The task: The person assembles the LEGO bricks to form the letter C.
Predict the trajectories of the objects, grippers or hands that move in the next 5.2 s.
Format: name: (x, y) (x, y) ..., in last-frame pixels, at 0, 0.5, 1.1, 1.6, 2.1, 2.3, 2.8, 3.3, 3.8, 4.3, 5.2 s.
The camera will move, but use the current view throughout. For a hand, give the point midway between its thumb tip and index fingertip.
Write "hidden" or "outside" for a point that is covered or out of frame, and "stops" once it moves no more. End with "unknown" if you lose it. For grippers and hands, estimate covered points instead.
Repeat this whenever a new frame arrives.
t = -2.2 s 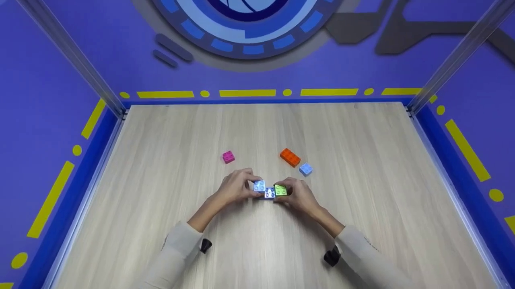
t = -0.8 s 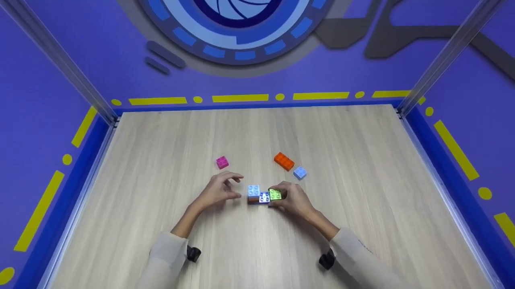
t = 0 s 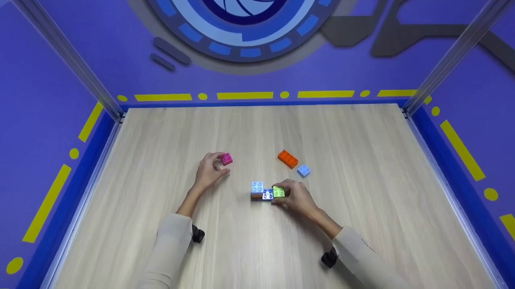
pink square brick: (226, 159) (228, 160) (235, 167) (243, 169) (253, 178) (254, 182) (257, 184) stops
left hand: (230, 165) (231, 163) (239, 171) (247, 173) (257, 182) (258, 185) (261, 187) (262, 189) (263, 189) (263, 190) (262, 194)

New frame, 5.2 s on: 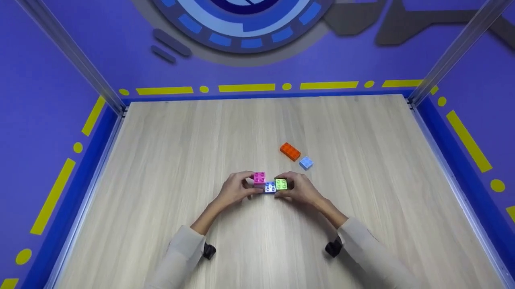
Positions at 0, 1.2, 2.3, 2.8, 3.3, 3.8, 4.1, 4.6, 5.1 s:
long orange brick: (290, 152) (289, 151) (289, 156) (288, 156) (287, 160) (288, 161) (289, 161) (286, 168) (278, 170)
right hand: (279, 190) (296, 155) (292, 163) (290, 160) (288, 164) (290, 164) (292, 164) (288, 171) (280, 174)

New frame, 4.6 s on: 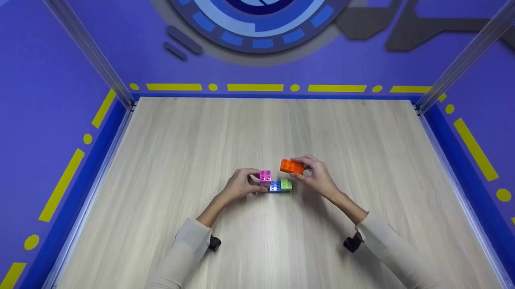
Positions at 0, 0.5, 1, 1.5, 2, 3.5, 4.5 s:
long orange brick: (292, 167) (285, 169) (277, 173) stops
right hand: (294, 171) (286, 173) (279, 178) (278, 178) (279, 179) (270, 177) (317, 166)

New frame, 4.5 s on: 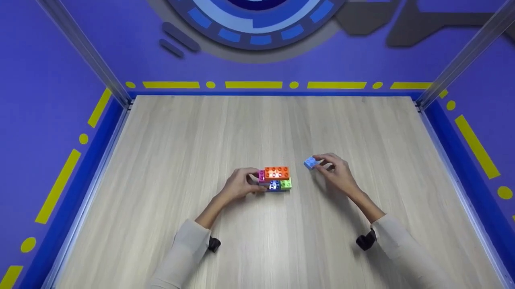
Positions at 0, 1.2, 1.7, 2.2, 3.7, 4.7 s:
light blue square brick: (311, 163) (312, 170) (307, 172) (297, 173) (292, 171) (292, 171)
left hand: (270, 186) (270, 180) (269, 175) (278, 171) stops
right hand: (317, 165) (311, 172) (307, 176) (296, 177) (292, 175) (292, 174)

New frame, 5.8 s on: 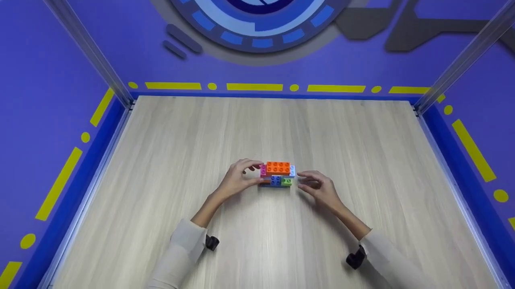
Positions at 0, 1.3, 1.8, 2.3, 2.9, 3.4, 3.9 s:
pink square brick: (263, 170) (266, 166) (267, 164) (267, 163) (267, 163) (268, 161) (269, 147)
long orange brick: (278, 168) (278, 159) (278, 156) (277, 157) (278, 157) (278, 157) (279, 143)
light blue square brick: (292, 171) (290, 165) (290, 163) (288, 163) (288, 164) (288, 163) (288, 148)
multicolored brick assembly with blue base: (275, 181) (277, 186) (278, 185) (276, 186) (278, 185) (278, 183) (278, 166)
left hand: (266, 175) (268, 174) (267, 169) (268, 176) (268, 175) (269, 172) (269, 158)
right hand: (301, 184) (288, 189) (287, 188) (288, 188) (289, 189) (289, 185) (289, 168)

